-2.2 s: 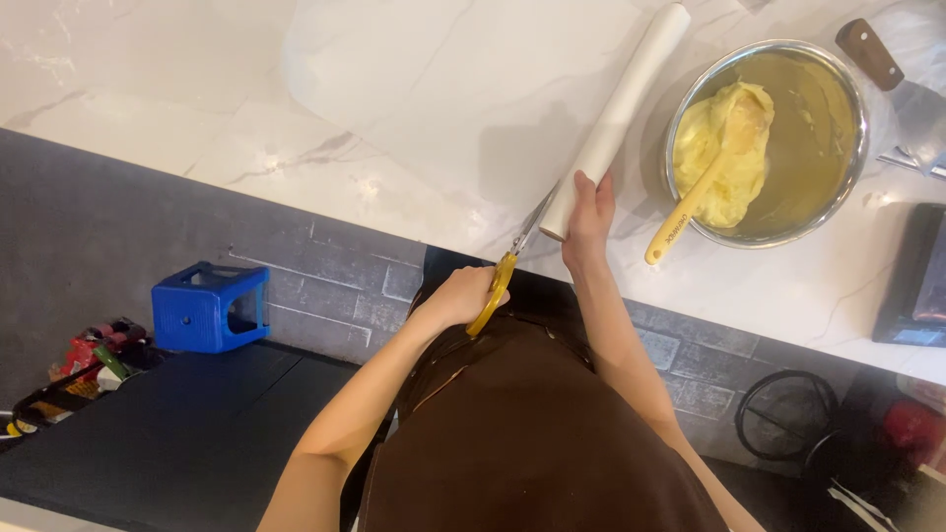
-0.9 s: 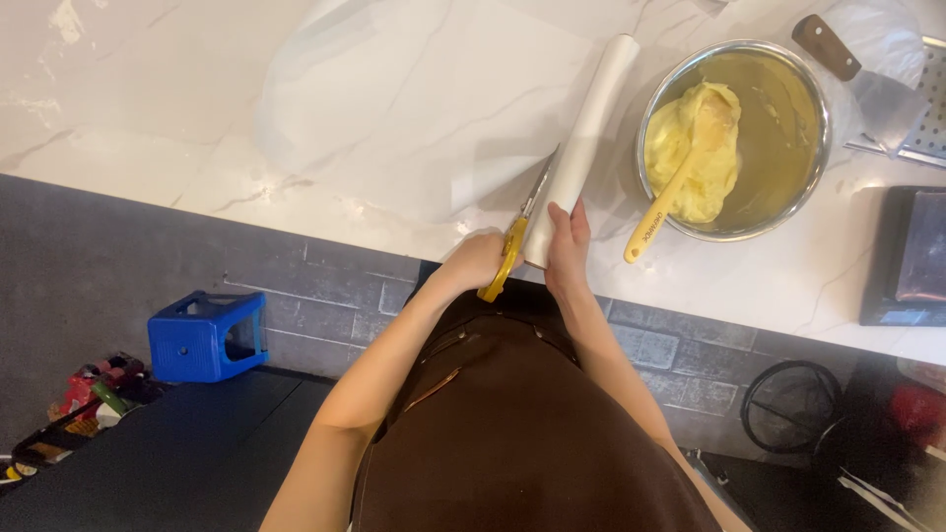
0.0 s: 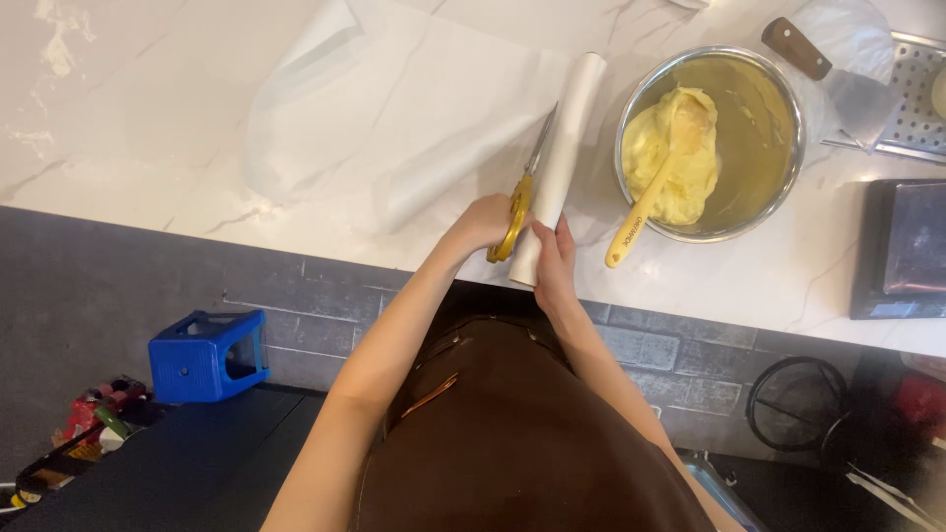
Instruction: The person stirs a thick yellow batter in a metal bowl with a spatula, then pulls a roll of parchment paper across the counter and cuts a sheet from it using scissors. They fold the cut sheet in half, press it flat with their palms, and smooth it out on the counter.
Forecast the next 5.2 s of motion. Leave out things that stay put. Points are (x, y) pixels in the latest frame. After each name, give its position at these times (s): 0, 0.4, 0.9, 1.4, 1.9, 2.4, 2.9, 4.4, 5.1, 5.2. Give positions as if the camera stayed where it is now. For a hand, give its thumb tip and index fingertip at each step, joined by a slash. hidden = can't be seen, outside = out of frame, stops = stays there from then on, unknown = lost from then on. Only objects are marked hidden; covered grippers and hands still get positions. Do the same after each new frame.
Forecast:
yellow-handled scissors: (528, 179) (536, 150) (536, 132) (569, 101) (555, 105) stops
roll of parchment paper: (559, 168) (558, 175) (577, 231) (885, 363) (547, 155) stops
sheet of parchment paper: (396, 121) (396, 121) (396, 121) (396, 121) (396, 121) (154, 61) (143, 62) outside outside (173, 18)
left hand: (529, 219)/(505, 229) (541, 188)/(522, 209) (541, 167)/(526, 192) (574, 134)/(547, 126) (431, 121)/(420, 107) (263, 129)/(216, 107) (313, 180)/(303, 120) (263, 105)/(274, 92) outside (302, 61)/(318, 22)
right hand: (538, 225)/(540, 204) (536, 232)/(536, 214) (556, 290)/(567, 256) (741, 401)/(768, 366) (722, 270)/(782, 271) (541, 266)/(552, 250) (363, 131)/(391, 112) (324, 130)/(375, 119) (399, 194)/(423, 177) (396, 185)/(420, 167)

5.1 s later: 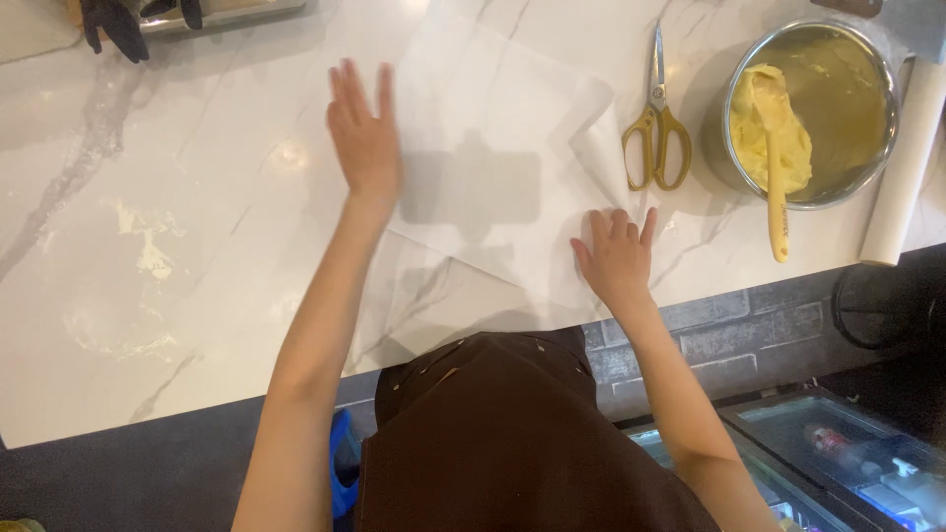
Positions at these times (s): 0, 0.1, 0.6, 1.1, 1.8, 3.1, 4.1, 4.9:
sheet of parchment paper: (495, 166) (495, 167) (501, 171) (524, 219) (541, 219) (507, 204) (502, 195) (503, 196)
left hand: (373, 119)/(382, 65) (464, 157)/(485, 119) (479, 133)/(468, 97) (531, 197)/(545, 167) (522, 198)/(526, 192) (479, 184)/(457, 191) (512, 176)/(513, 139) (504, 170)/(505, 133)
right hand: (576, 244)/(596, 221) (570, 237)/(593, 213) (601, 228)/(614, 204) (602, 303)/(631, 264) (593, 252)/(600, 208) (530, 253)/(523, 227) stops

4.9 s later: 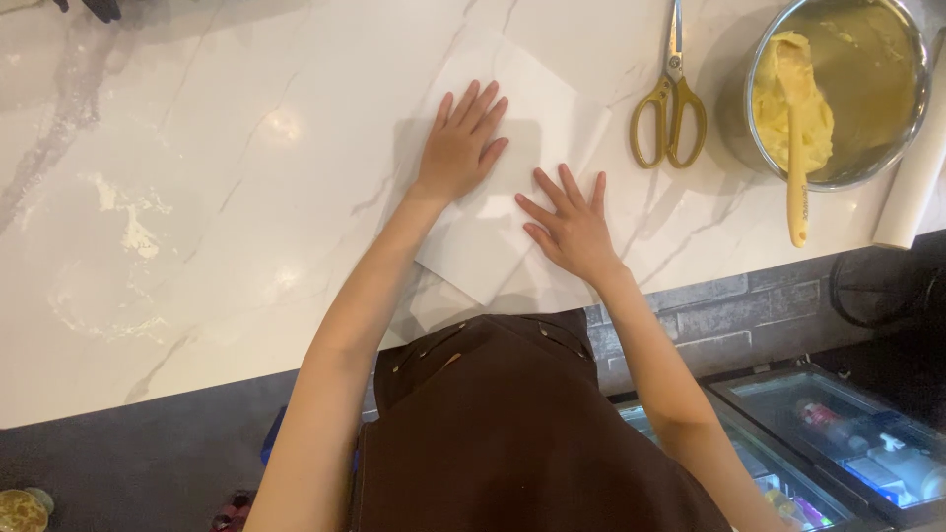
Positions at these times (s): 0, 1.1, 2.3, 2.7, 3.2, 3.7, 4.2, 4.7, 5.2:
left hand: (503, 141)/(503, 100) (487, 280)/(506, 246) (494, 281)/(510, 240) (502, 282)/(510, 238) (504, 293)/(531, 249) (506, 293)/(537, 247) (505, 305)/(535, 257) (498, 318)/(529, 267) (479, 323)/(503, 303)
right hand: (527, 228)/(518, 199) (522, 237)/(521, 195) (524, 239)/(525, 193) (520, 258)/(524, 188) (519, 262)/(519, 192) (532, 248)/(526, 197) (568, 185)/(582, 123) (555, 221)/(573, 129) (554, 222)/(573, 127)

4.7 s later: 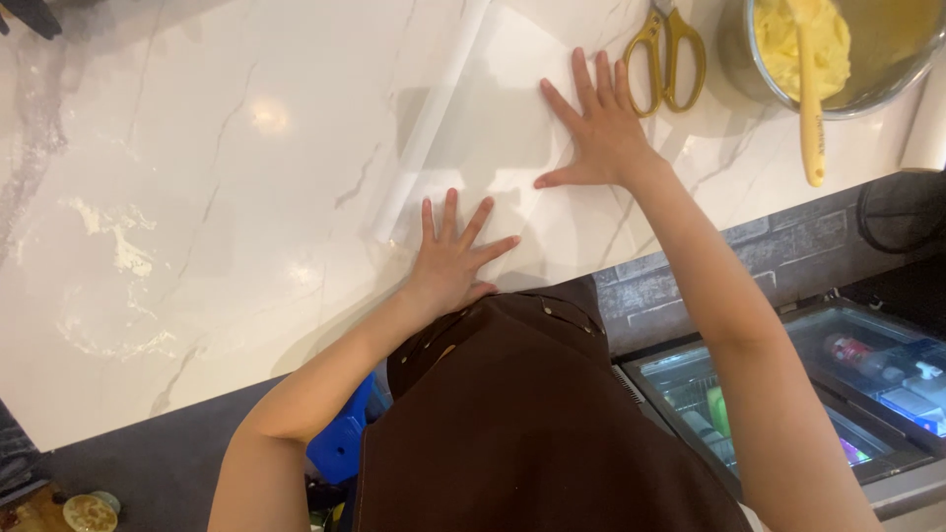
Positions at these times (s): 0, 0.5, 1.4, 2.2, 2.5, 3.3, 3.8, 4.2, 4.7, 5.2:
yellow-handled scissors: (662, 21) (662, 21) (662, 21) (662, 21) (662, 21) (684, 30) (652, 21) stops
left hand: (493, 295)/(517, 239) (473, 303)/(495, 279) (515, 225)/(532, 191) (484, 285)/(495, 275) (517, 239)/(530, 190) (520, 245)/(537, 202) (497, 145)/(499, 110) (515, 79)/(510, 34) (519, 222)/(533, 202) (459, 231)/(470, 212)
right hand: (539, 187)/(545, 84) (538, 187)/(545, 83) (537, 188)/(540, 84) (536, 183)/(543, 76) (540, 183)/(544, 78) (623, 66)/(621, 16) (532, 164)/(526, 132) (536, 164)/(533, 136) (542, 179)/(533, 136) (571, 121)/(565, 86)

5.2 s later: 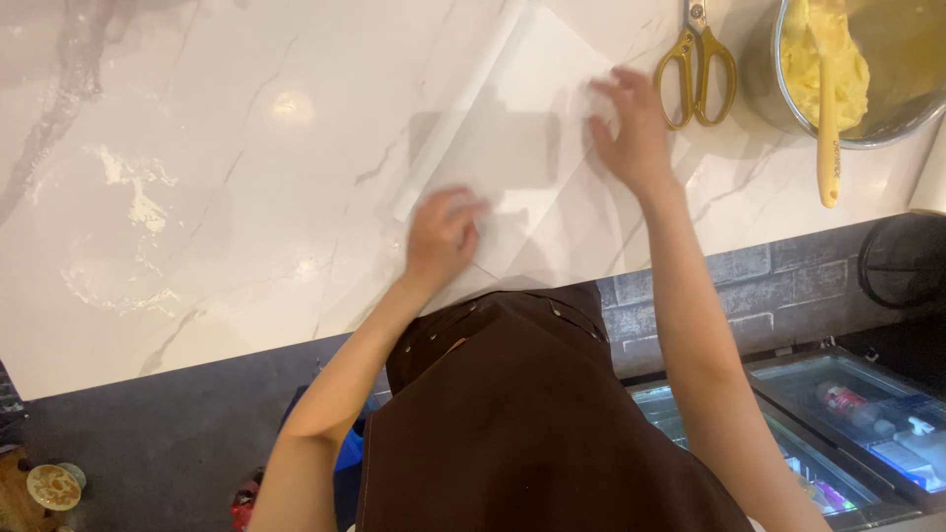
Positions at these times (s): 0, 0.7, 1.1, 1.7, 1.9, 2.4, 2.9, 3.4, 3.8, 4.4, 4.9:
sheet of parchment paper: (513, 142) (506, 149) (506, 138) (473, 133) (469, 124) (453, 148) (447, 145) (450, 140) stops
left hand: (470, 226)/(483, 208) (471, 169)/(437, 146) (476, 163)/(446, 154) (424, 112)/(416, 107) (407, 95)/(399, 89) (409, 108)/(401, 101) (399, 102)/(391, 81) (400, 98)/(397, 81) stops
right hand: (591, 127)/(588, 92) (596, 110)/(608, 39) (599, 79)/(602, 38) (579, 97)/(592, 43) (575, 105)/(589, 43) (513, 162)/(505, 124) (502, 166)/(497, 128) stops

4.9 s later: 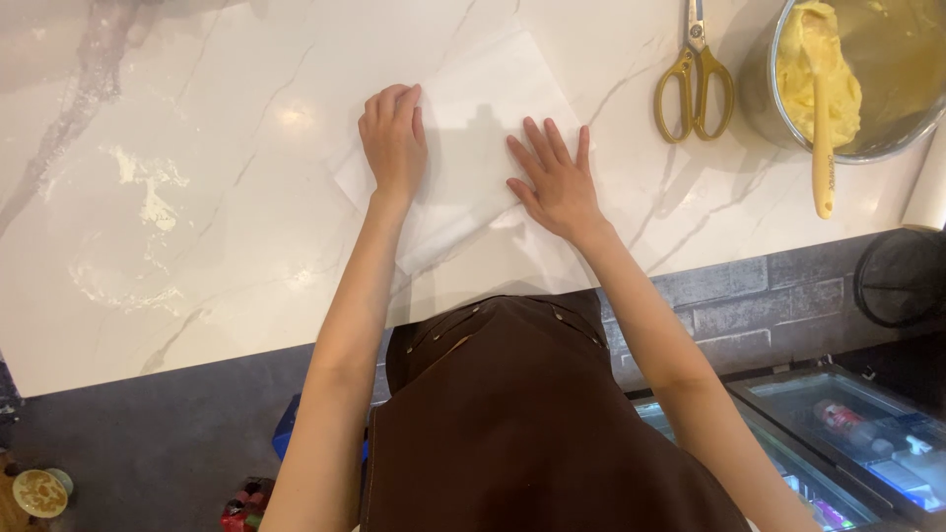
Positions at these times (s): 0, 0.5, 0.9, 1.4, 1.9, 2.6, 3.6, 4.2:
left hand: (417, 109)/(418, 89) (481, 126)/(485, 98) (516, 111)/(512, 70) (509, 115)/(505, 76) (413, 184)/(394, 146) (497, 213)/(506, 182) (486, 209)/(501, 181) (504, 133)/(485, 88)

